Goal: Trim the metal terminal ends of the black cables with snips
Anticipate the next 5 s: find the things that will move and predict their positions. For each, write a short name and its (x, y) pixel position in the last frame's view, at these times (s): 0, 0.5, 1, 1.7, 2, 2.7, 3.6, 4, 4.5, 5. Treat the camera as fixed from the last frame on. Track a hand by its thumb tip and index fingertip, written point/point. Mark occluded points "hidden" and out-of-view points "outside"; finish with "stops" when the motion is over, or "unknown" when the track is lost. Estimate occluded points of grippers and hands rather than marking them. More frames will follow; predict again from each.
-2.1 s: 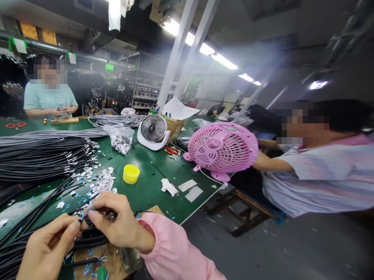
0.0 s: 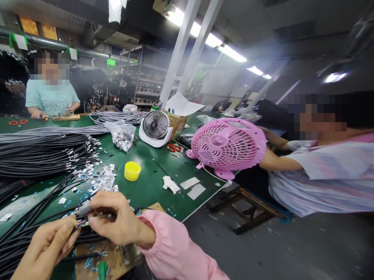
black metal snips: (104, 213) (103, 233) (108, 171) (101, 172) (103, 170) (107, 173) (105, 196) (101, 196) (103, 200) (101, 201)
black cable: (50, 240) (49, 247) (31, 264) hidden hidden hidden hidden hidden hidden hidden
black cable: hidden hidden hidden hidden (34, 214) (48, 212) (52, 227) (46, 222) (52, 225) (50, 226)
right hand: (83, 219)/(78, 221) (79, 226)/(79, 227) (92, 166)/(92, 180) (97, 174)/(93, 176) (101, 172)/(96, 173) (92, 171)/(90, 178) (92, 196)/(98, 206) (88, 201)/(83, 192) (88, 202)/(85, 205) (85, 205)/(80, 201)

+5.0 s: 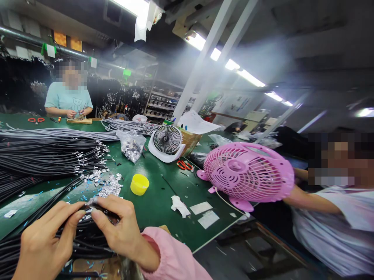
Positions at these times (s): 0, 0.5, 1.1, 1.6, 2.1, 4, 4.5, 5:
black metal snips: (106, 212) (111, 207) (108, 221) (101, 248) (118, 194) (105, 213) (108, 213) (110, 211)
black cable: (54, 230) (50, 229) (57, 241) (60, 234) hidden hidden hidden hidden
left hand: (82, 214)/(85, 209) (89, 211)/(87, 222) (97, 224)/(96, 236) (100, 210)/(89, 232) unknown
right hand: (90, 213)/(85, 207) (95, 208)/(90, 203) (87, 220)/(83, 218) (91, 221)/(90, 229) (87, 194)/(98, 205) (88, 214)/(85, 219) (91, 215)/(85, 209) (95, 210)/(92, 213)

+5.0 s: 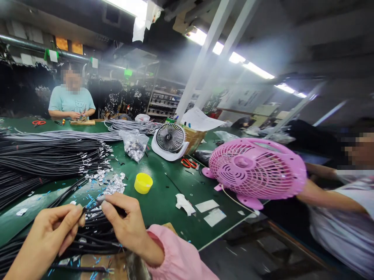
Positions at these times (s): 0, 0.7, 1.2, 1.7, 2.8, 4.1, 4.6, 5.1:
black metal snips: (114, 208) (111, 209) (117, 193) (118, 193) (117, 206) (112, 215) stops
black cable: (53, 227) (55, 227) (60, 225) (61, 224) (62, 228) (55, 236) (57, 231) (59, 234)
left hand: (90, 209)/(69, 241) (93, 213)/(79, 238) (92, 212)/(82, 225) (98, 208)/(87, 230) (94, 214)/(87, 224) unknown
right hand: (99, 207)/(97, 211) (83, 209)/(89, 222) (89, 202)/(100, 213) (92, 202)/(101, 215) (97, 200)/(100, 208) (94, 211)/(91, 221) (97, 209)/(92, 211) (90, 215)/(97, 215)

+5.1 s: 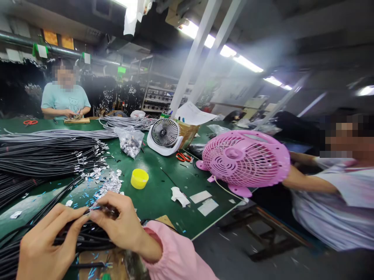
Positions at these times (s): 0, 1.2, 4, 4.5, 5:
black metal snips: (109, 212) (106, 243) (107, 214) (93, 226) (119, 191)
left hand: (85, 216)/(88, 215) (89, 218)/(83, 231) unknown
right hand: (87, 214)/(94, 214) (89, 214)/(103, 226) (85, 220)/(92, 218) (84, 212)/(89, 221) (92, 204)/(100, 217)

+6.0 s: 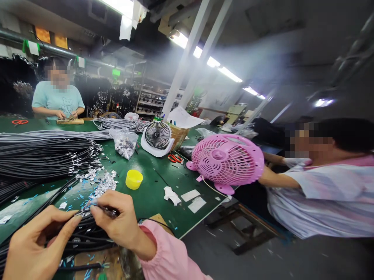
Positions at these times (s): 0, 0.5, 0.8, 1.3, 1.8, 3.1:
black metal snips: (108, 210) (105, 217) (109, 210) (107, 221) (111, 205) (114, 219)
left hand: (82, 220)/(70, 218) (86, 218)/(81, 223) (86, 221)/(80, 226) (83, 217)/(76, 228) (82, 222)/(77, 224) (80, 213)/(73, 231)
right hand: (89, 209)/(98, 221) (86, 215)/(85, 216) (88, 209)/(97, 222) (90, 219)/(89, 216) (88, 212)/(94, 221) (89, 218)/(88, 209)

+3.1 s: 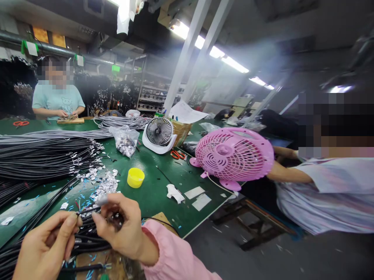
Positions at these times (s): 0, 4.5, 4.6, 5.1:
black metal snips: (115, 219) (100, 217) (104, 218) (118, 180)
black cable: hidden hidden (39, 213) (26, 222)
left hand: (79, 215)/(74, 232) (76, 216)/(75, 227) (75, 207)/(72, 224) (46, 207)/(37, 210)
right hand: (89, 219)/(88, 209) (82, 234)/(87, 238) (84, 226)/(87, 228) (101, 173)/(97, 190)

